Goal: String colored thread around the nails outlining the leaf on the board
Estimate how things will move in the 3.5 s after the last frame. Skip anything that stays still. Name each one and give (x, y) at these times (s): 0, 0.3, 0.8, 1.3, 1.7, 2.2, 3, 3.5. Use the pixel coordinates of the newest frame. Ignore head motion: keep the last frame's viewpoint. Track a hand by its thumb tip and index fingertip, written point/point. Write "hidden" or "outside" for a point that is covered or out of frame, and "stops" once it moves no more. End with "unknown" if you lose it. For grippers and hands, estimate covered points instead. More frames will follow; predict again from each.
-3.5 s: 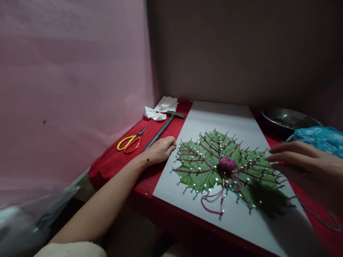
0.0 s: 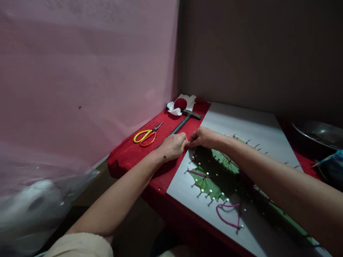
left hand: (187, 141)/(185, 144) (186, 142)/(185, 145) (187, 142)/(186, 145) (186, 141)/(184, 144) (189, 142)/(186, 147) (191, 143)/(189, 146) (194, 144)/(193, 144) (195, 145)/(193, 145)
right hand: (189, 146)/(191, 147) (199, 136)/(193, 136) (207, 142)/(199, 143) (203, 145)/(197, 146) (196, 144)/(192, 148) (197, 147)/(193, 149) (201, 147)/(198, 152) (203, 147)/(199, 151)

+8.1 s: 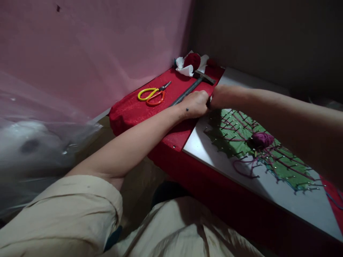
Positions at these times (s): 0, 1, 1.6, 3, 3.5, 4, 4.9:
red yarn ball: (192, 62) (192, 62) (192, 62) (192, 62) (192, 61) (222, 6) hidden
left hand: (205, 110)/(206, 111) (201, 108)/(201, 111) (202, 108)/(200, 111) (207, 102)/(207, 101) (195, 64)/(194, 49) (228, 14)/outside unknown

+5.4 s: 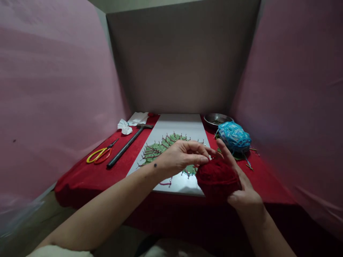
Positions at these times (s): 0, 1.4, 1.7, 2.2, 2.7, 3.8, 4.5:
red yarn ball: (217, 178) (170, 115) (155, 118) (145, 116) stops
red yarn strand: (208, 153) (95, 118) (93, 117) (109, 113) (127, 125) (130, 140) (125, 116)
left hand: (213, 161)/(211, 163) (88, 122)/(88, 123) (96, 120)/(94, 122) (119, 120)/(114, 120) (129, 126)/(126, 127) (129, 140)/(130, 144) (124, 114)/(125, 118)
right hand: (223, 194)/(220, 143) (169, 114)/(169, 109) (153, 119)/(151, 114) (142, 122)/(137, 118) (123, 133)/(125, 134) (129, 141)/(135, 144) (128, 121)/(128, 124)

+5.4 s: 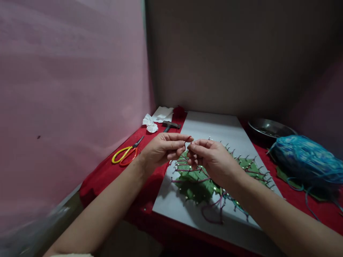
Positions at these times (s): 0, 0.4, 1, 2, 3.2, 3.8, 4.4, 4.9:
red yarn strand: (190, 142) (201, 148) (199, 147) (197, 149) (191, 146) (196, 153) (189, 151) (199, 149)
left hand: (186, 142)/(191, 140) (199, 152)/(202, 148) (200, 150)/(195, 147) (194, 157)/(193, 132) (184, 138)/(184, 139) (194, 157)/(195, 158) (182, 151)/(180, 149) (196, 165)/(201, 170)
right hand: (188, 145)/(191, 151) (198, 151)/(200, 157) (200, 152)/(201, 158) (195, 152)/(197, 157) (194, 153)/(196, 158) (199, 152)/(199, 157) (195, 153)/(196, 160) (199, 154)/(197, 165)

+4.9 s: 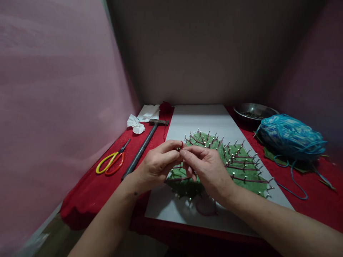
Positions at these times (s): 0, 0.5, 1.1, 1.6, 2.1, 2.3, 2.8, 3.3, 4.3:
red yarn strand: (181, 146) (184, 147) (180, 167) (178, 159) (181, 156) (180, 157) (181, 157) (180, 159) (183, 154)
left hand: (180, 163)/(185, 167) (180, 161)/(182, 166) (179, 160)/(183, 165) (179, 158)/(177, 159) (181, 156)/(180, 158) (182, 155)/(180, 159) (181, 155)/(178, 162) (181, 154)/(175, 163) (186, 160)/(181, 155)
right hand: (181, 151)/(180, 163) (184, 147)/(187, 153) (179, 174)/(183, 178) (178, 161)/(183, 166) (180, 159)/(182, 160) (180, 159)/(181, 160) (182, 160)/(180, 161) (181, 162)/(183, 161) (182, 156)/(183, 156)

